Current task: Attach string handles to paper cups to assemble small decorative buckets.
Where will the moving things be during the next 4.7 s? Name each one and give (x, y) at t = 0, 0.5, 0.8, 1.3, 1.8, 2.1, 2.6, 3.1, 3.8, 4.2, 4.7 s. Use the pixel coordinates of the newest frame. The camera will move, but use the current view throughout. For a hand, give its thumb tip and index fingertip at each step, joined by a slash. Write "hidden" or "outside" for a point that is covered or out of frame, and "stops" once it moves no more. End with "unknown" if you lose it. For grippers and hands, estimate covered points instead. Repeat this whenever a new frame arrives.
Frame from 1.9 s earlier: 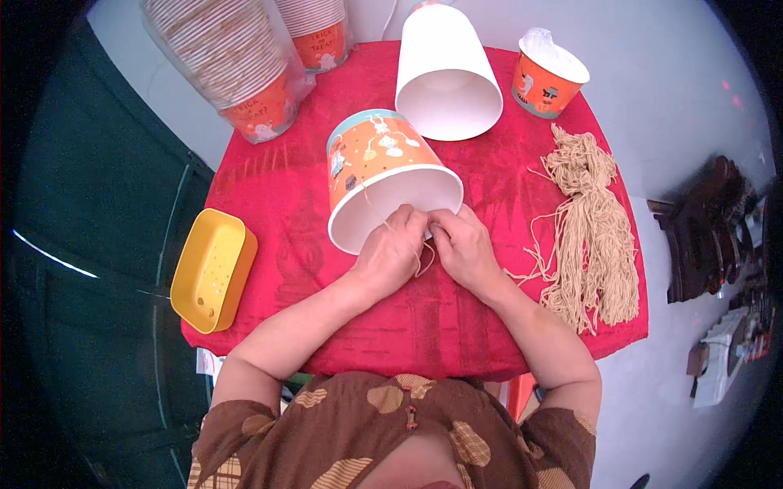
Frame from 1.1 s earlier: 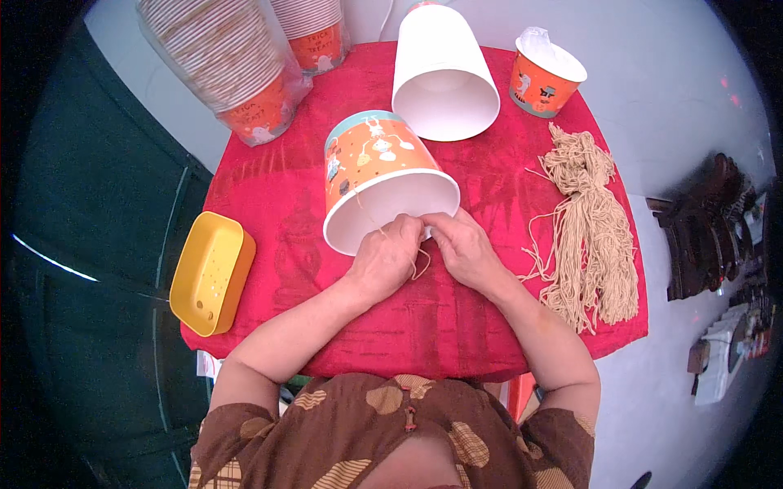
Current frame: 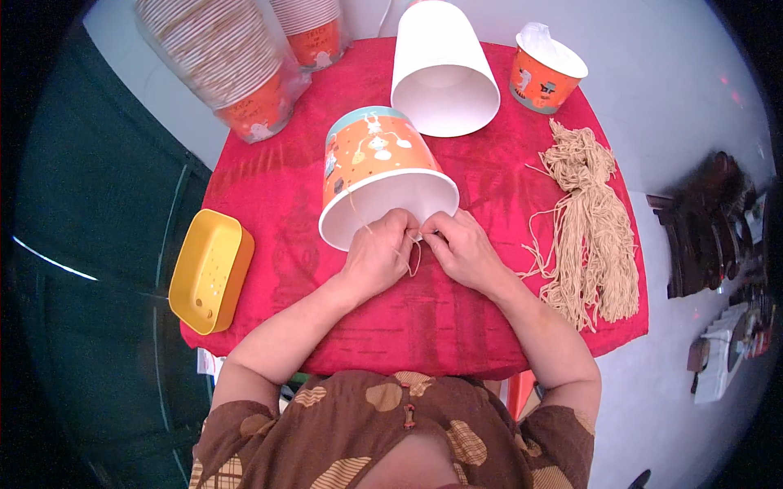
tan string handle: (404, 257) (401, 249) (400, 247) (400, 247) (401, 241) (405, 248) (402, 244) (410, 230) (412, 242) (415, 246) (404, 268)
left hand: (413, 232)/(409, 225) (409, 226)/(405, 222) (406, 223)/(401, 221) (421, 233)/(416, 241) (420, 232)/(417, 234) (415, 239)/(417, 234) (406, 233)/(414, 231) (410, 231)/(415, 231) (415, 241)/(416, 233) (418, 247)/(419, 238) (415, 234)/(413, 234)
right hand: (431, 236)/(432, 230) (435, 246)/(435, 241) (437, 247)/(436, 241) (434, 244)/(435, 239) (433, 245)/(434, 241) (432, 244)/(436, 242) (425, 260)/(429, 243) (440, 252)/(444, 241) (437, 243)/(439, 241) (438, 245)/(440, 243) (455, 255)/(454, 255)

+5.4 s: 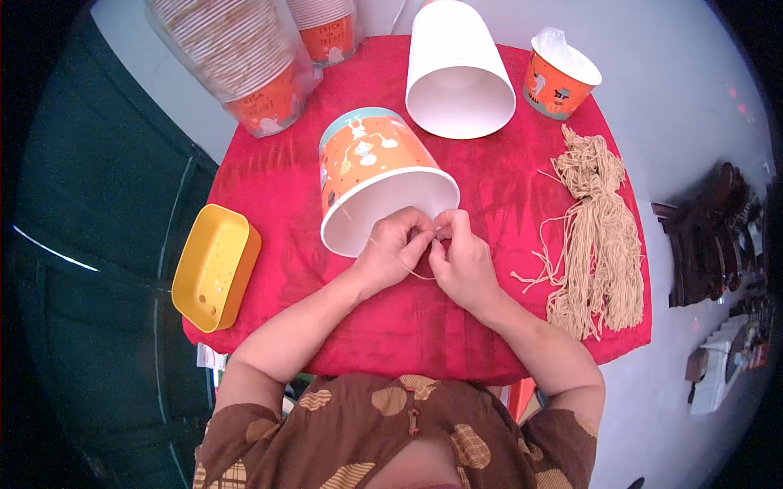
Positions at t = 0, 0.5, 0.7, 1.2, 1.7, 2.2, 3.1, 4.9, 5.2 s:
tan string handle: (411, 271) (412, 268) (412, 271) (410, 263) (412, 267) (413, 265) (413, 253) stops
left hand: (428, 233)/(427, 233) (421, 227)/(420, 231) (421, 228)/(420, 232) (423, 222)/(423, 229) (421, 222)/(430, 220) (418, 233)/(416, 227) (417, 233)/(413, 234) (412, 236)/(409, 236) (413, 235)/(408, 237)
right hand: (436, 242)/(444, 222) (443, 240)/(440, 229) (437, 240)/(440, 229) (434, 231)/(439, 227) (437, 230)/(439, 228) (438, 231)/(442, 230) (430, 239)/(436, 237) (446, 242)/(444, 237) (449, 245)/(444, 240)

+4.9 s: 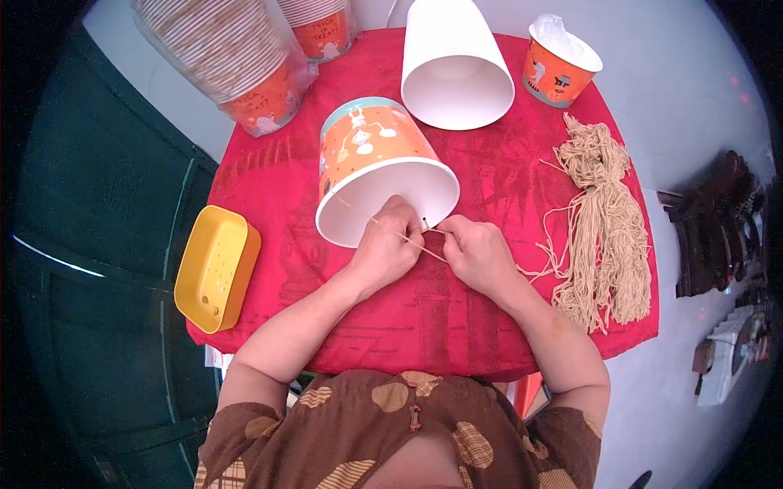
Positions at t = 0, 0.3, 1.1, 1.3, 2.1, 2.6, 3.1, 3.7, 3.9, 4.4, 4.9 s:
large orange Halloween paper bucket: (384, 169) (382, 169) (388, 164) (393, 163) (378, 17) (357, 28) (357, 22) (345, 35) (356, 45) (361, 20) (362, 19)
tan string handle: (416, 246) (414, 246) (431, 255) (434, 255) (423, 158) (404, 164) (405, 175) (388, 145) (395, 156) (381, 131) (474, 47)
left hand: (413, 230)/(410, 231) (414, 229)/(409, 232) (419, 222)/(411, 224) (421, 227)/(420, 227) (234, 18)/(317, 27) (265, 25)/(317, 19) (257, 22)/(309, 9) (242, 27)/(297, 18) (260, 28)/(318, 23) (270, 17)/(336, 11) (290, 22)/(360, 16)
right hand: (447, 235)/(445, 230) (451, 238)/(446, 233) (443, 229)/(446, 232) (450, 202)/(453, 214) (503, 43)/(511, 64) (504, 34)/(500, 32) (449, 61)/(479, 60) (463, 68)/(470, 63) (468, 77)/(474, 70) (392, 114)/(387, 84) (361, 129)/(374, 120)

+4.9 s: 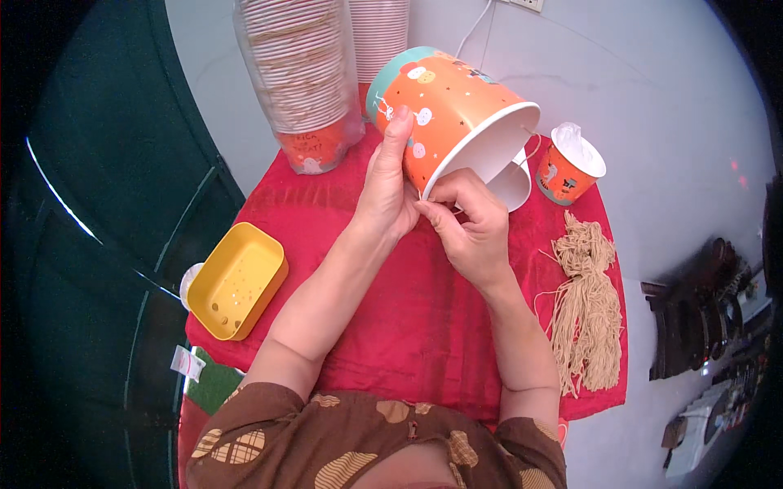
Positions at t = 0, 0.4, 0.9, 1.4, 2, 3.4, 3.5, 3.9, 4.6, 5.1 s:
large orange Halloween paper bucket: (445, 119) (430, 110) (415, 108) (430, 114) (471, 118) (406, 251) (400, 258) (396, 275) (393, 280) (397, 281)
tan string handle: (519, 164) (423, 191) (425, 190) (435, 204) hidden (459, 277) (459, 276) (449, 295) (447, 304) (458, 301)
left hand: (397, 104)/(438, 109) (389, 109)/(416, 101) (404, 120)/(363, 110) (423, 129)/(366, 110) (358, 94)/(365, 104) (335, 279)/(330, 260) (341, 287)/(339, 268) (383, 314)/(390, 299) (385, 345)/(385, 332) (376, 341)/(376, 338)
right hand: (421, 205)/(435, 202) (422, 199)/(440, 206) (422, 196)/(442, 210) (491, 170)/(476, 182) (505, 162)/(489, 148) (430, 309)/(428, 309) (419, 316)/(423, 314) (402, 340)/(411, 338) (398, 347)/(407, 343) (393, 354)/(397, 347)

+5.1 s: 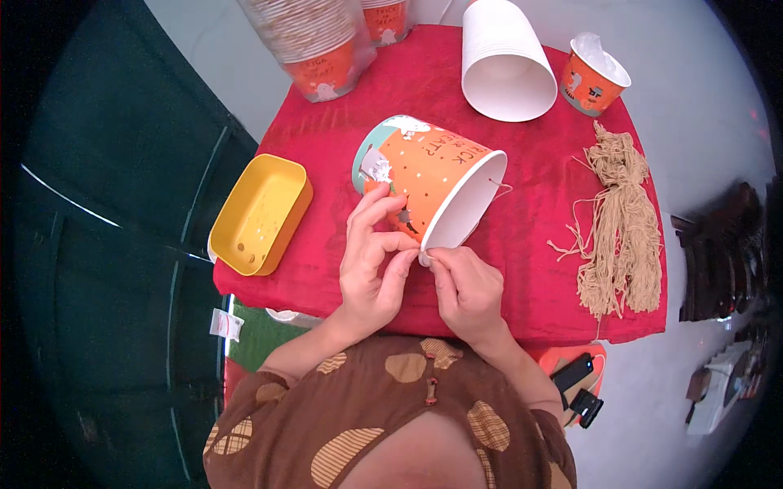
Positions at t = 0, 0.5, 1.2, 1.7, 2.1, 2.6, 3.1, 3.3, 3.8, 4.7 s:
large orange Halloween paper bucket: (428, 181) (429, 181) (432, 183) (427, 181) (433, 176) (423, 212) (416, 217) (426, 189) (431, 172) (420, 185)
tan string handle: (495, 198) (483, 226) (488, 229) (497, 221) (493, 205) (468, 252) (453, 288) (476, 215) (447, 258) (434, 233)
left hand: (411, 249)/(410, 244) (407, 245)/(404, 244) (401, 251)/(398, 255) (378, 286)/(377, 282) (374, 214)/(375, 194) (396, 223)/(402, 172) (386, 245)/(391, 197) (392, 238)/(398, 203) (426, 231)/(434, 210) (415, 225)/(405, 224)
right hand: (431, 264)/(434, 255) (432, 264)/(429, 258) (428, 268)/(430, 259) (409, 251)/(416, 247) (422, 253)/(434, 263) (497, 236)/(499, 221) (446, 213)/(441, 242) (446, 215)/(444, 239) (420, 250)/(432, 260) (439, 243)/(436, 235)

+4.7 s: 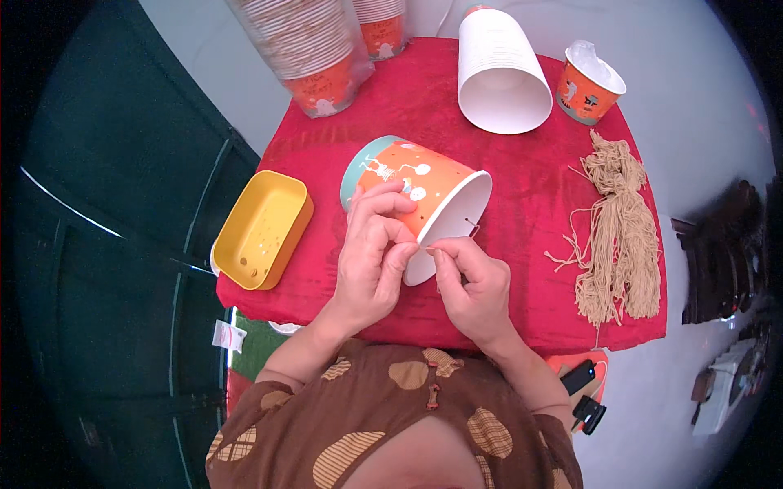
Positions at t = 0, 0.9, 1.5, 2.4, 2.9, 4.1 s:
large orange Halloween paper bucket: (417, 202) (410, 202) (414, 192) (380, 143) (381, 142) (479, 82)
tan string handle: (431, 248) (449, 283) (452, 282) (433, 253) (415, 245) (515, 205)
left hand: (413, 241)/(402, 240) (348, 234)/(351, 228) (348, 225)/(355, 212) (255, 153)/(293, 146) (298, 65)/(328, 93) (385, 92)/(391, 31)
right hand: (436, 257)/(434, 250) (487, 210)/(500, 182) (489, 183)/(485, 177) (469, 143)/(462, 130) (477, 141)/(466, 116) (470, 140)/(430, 157)

